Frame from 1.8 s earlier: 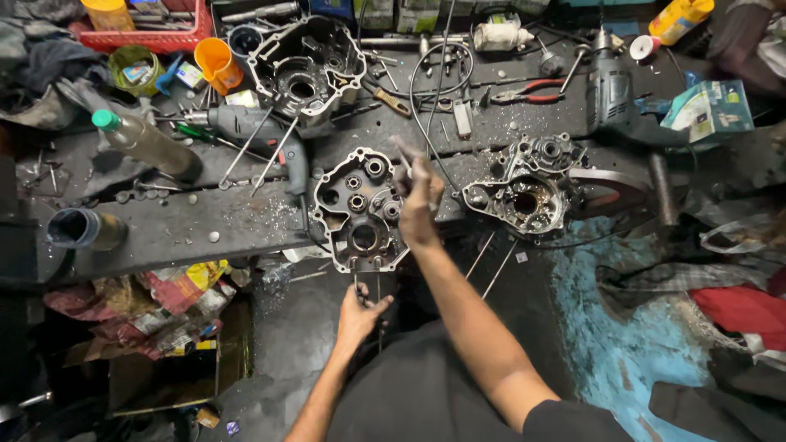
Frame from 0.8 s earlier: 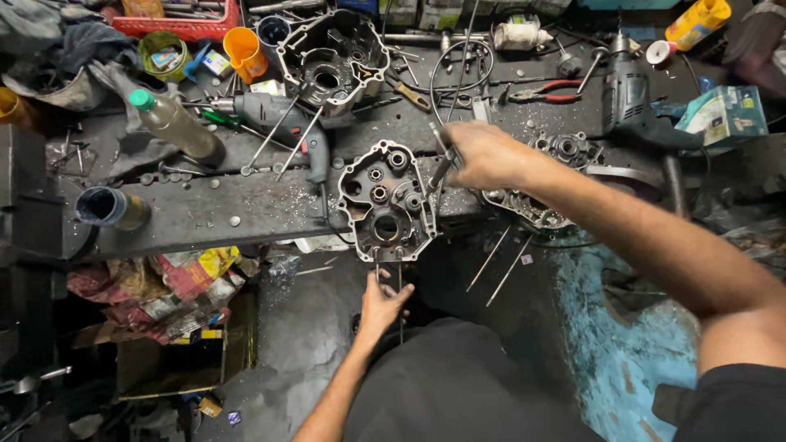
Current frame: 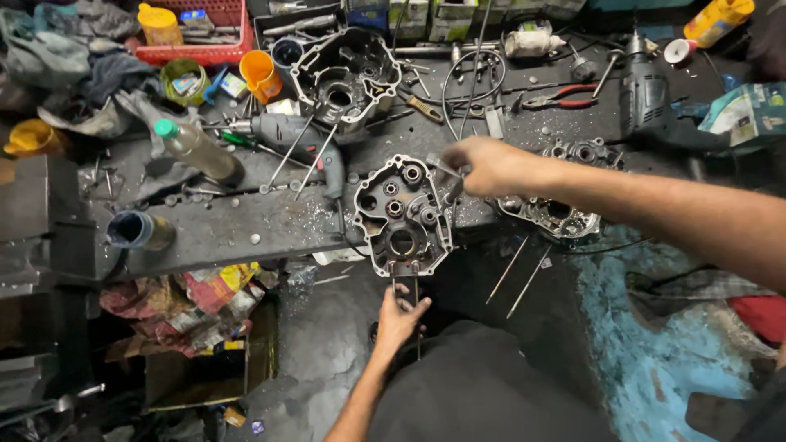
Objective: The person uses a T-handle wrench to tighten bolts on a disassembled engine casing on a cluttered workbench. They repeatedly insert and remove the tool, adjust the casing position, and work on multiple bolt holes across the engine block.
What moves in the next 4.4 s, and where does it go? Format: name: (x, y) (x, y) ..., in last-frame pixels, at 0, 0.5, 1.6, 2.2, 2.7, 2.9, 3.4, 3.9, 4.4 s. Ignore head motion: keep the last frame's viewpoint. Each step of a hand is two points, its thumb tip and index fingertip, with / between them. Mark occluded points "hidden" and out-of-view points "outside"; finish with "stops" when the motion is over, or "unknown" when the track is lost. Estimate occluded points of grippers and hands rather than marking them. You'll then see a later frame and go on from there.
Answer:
right hand: (459, 195)/(441, 178) (469, 198)/(455, 165) (453, 168)/(440, 132) (458, 188)/(430, 190) (477, 204)/(453, 199) (484, 199)/(456, 202) (495, 178)/(468, 191) (470, 180)/(435, 170) (478, 195)/(453, 201)

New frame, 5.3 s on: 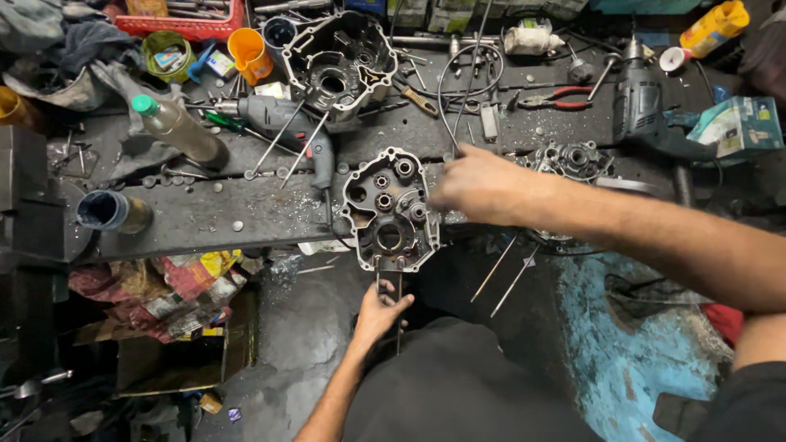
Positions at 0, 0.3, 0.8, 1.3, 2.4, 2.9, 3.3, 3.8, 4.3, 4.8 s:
engine casing half with bearings and two long studs: (391, 210) (390, 211) (392, 211) (392, 211) (391, 210) (393, 199) (405, 206) (376, 194) (384, 206) (385, 207)
steel T-handle tap wrench: (442, 190) (443, 182) (450, 189) (450, 187) (451, 180) (525, 192) (519, 206) (515, 196) (473, 182) (439, 156)
thin steel threading tap bit: hidden hidden hidden hidden (425, 139) (503, 138) (502, 158) (497, 146) (447, 132) (410, 109)
left hand: (411, 298)/(392, 289) (410, 297)/(392, 290) (412, 298)/(393, 292) (412, 298)/(394, 291) (385, 281)/(395, 278) (384, 289)/(389, 299) (388, 295)/(385, 282) (381, 290)/(377, 286) (396, 290)/(395, 282) (398, 281)/(392, 274)
right hand: (459, 205)/(431, 193) (481, 197)/(466, 198) (454, 199)/(439, 177) (484, 172)/(464, 181) (463, 182)/(448, 178) (540, 203)/(521, 196) (534, 222)/(521, 214) (528, 217)/(516, 207) (484, 184)/(470, 181) (447, 155)/(442, 155)

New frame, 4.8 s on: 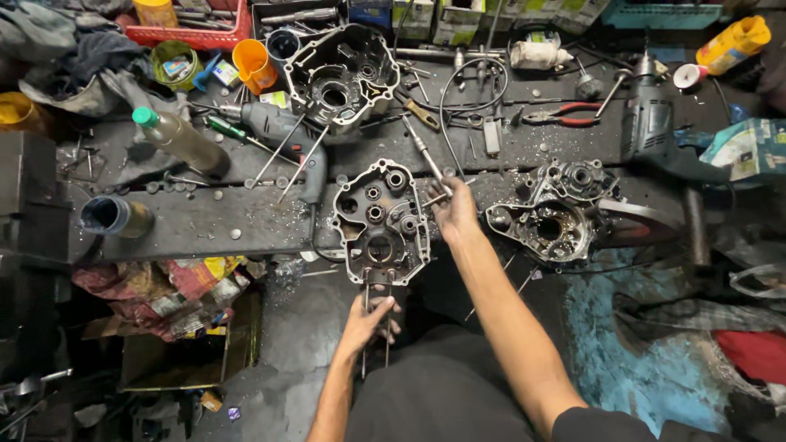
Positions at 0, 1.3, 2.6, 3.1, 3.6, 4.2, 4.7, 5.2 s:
steel T-handle tap wrench: (436, 173) (441, 172) (386, 322) (354, 320) (409, 301) (561, 225) (543, 211) (433, 272)
thin steel threading tap bit: (408, 125) (409, 130) (351, 276) (329, 281) (383, 203) (438, 124) stops
left hand: (390, 299)/(385, 290) (379, 328)/(368, 316) (343, 295)/(368, 291) (324, 299)/(345, 302) (335, 185)/(353, 191) (443, 127)/(419, 124) (478, 190)/(471, 185) (432, 299)/(431, 267)
right hand: (444, 173)/(439, 172) (436, 180)/(443, 168) (390, 342)/(379, 328) (368, 347)/(363, 324) (416, 321)/(413, 302) (558, 243)/(550, 240) (543, 219)/(529, 216) (437, 310)/(445, 266)

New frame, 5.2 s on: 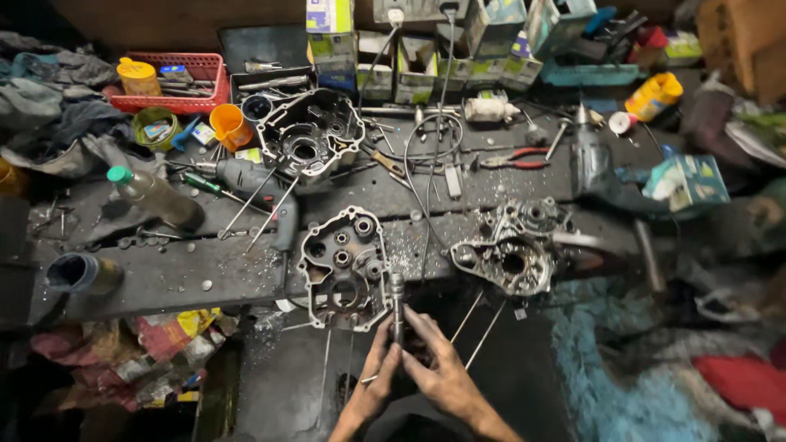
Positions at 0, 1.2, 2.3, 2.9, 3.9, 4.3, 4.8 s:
steel T-handle tap wrench: (398, 317) (364, 349) (391, 328) (397, 313) (369, 343) (398, 387) (392, 415)
thicker steel threading tap bit: hidden hidden hidden hidden (569, 111) (465, 334) (465, 379)
left hand: (398, 345)/(397, 312) (385, 374)/(376, 333) (397, 340)/(388, 299) (408, 322)/(402, 286) (367, 375)/(371, 338) (389, 411)/(404, 378) outside/(401, 403)
right hand: (403, 357)/(408, 311) (488, 122)/(489, 121) (503, 128)/(498, 123) (512, 121)/(510, 120) (606, 106)/(613, 97) (505, 320)/(496, 302) (471, 363)/(480, 352)

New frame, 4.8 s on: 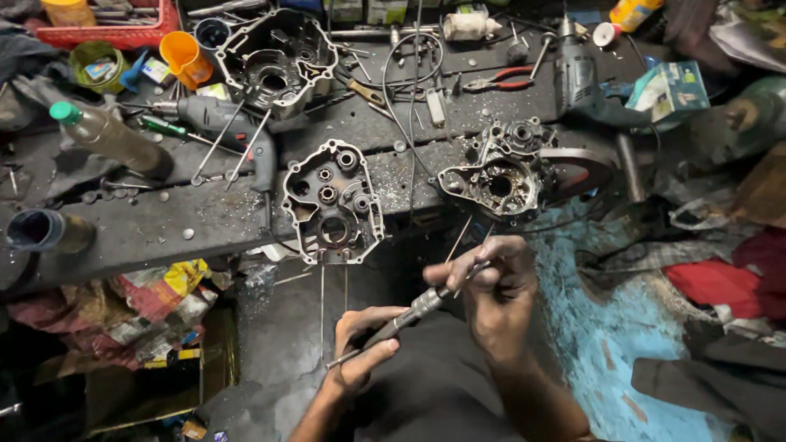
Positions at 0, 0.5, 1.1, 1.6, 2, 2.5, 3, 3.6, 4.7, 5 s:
steel T-handle tap wrench: (395, 324) (396, 309) (447, 308) (483, 235) (532, 106) (546, 95) (534, 92) (559, 99) (555, 97) (553, 79)
thicker steel threading tap bit: (467, 274) (447, 256) (508, 267) (551, 203) hidden hidden hidden hidden hidden hidden
left hand: (390, 350)/(403, 314) (375, 344)/(391, 316) (410, 322)/(414, 330) (471, 249)/(475, 228) (539, 90)/(522, 96) (560, 72)/(540, 87) (545, 66)/(546, 69) (591, 78)/(573, 78) (582, 98)/(604, 85) (569, 57)/(569, 59)
right hand: (473, 257)/(480, 248) (434, 318)/(403, 251) (528, 267)/(493, 300) (535, 219)/(520, 195) (574, 207)/(572, 196) (610, 198)/(611, 192) (626, 188)/(632, 180) (592, 142)/(598, 140) stops

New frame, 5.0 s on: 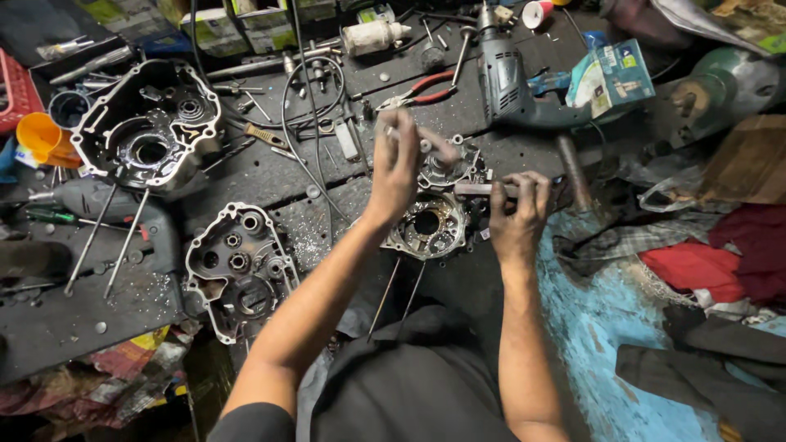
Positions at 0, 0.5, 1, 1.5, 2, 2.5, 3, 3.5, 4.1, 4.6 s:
steel T-handle tap wrench: (411, 150) (407, 160) (423, 153) (429, 163) (423, 147) (422, 140) (419, 144) (425, 142) (421, 137) (427, 150)
left hand: (422, 125)/(429, 122) (450, 142)/(450, 123) (427, 81)/(445, 90) (464, 155)/(454, 116) (467, 113)/(474, 130) (397, 174)/(402, 143) (405, 121)/(410, 94) (387, 87)/(425, 136) (447, 151)/(407, 92) (429, 126)/(450, 159)

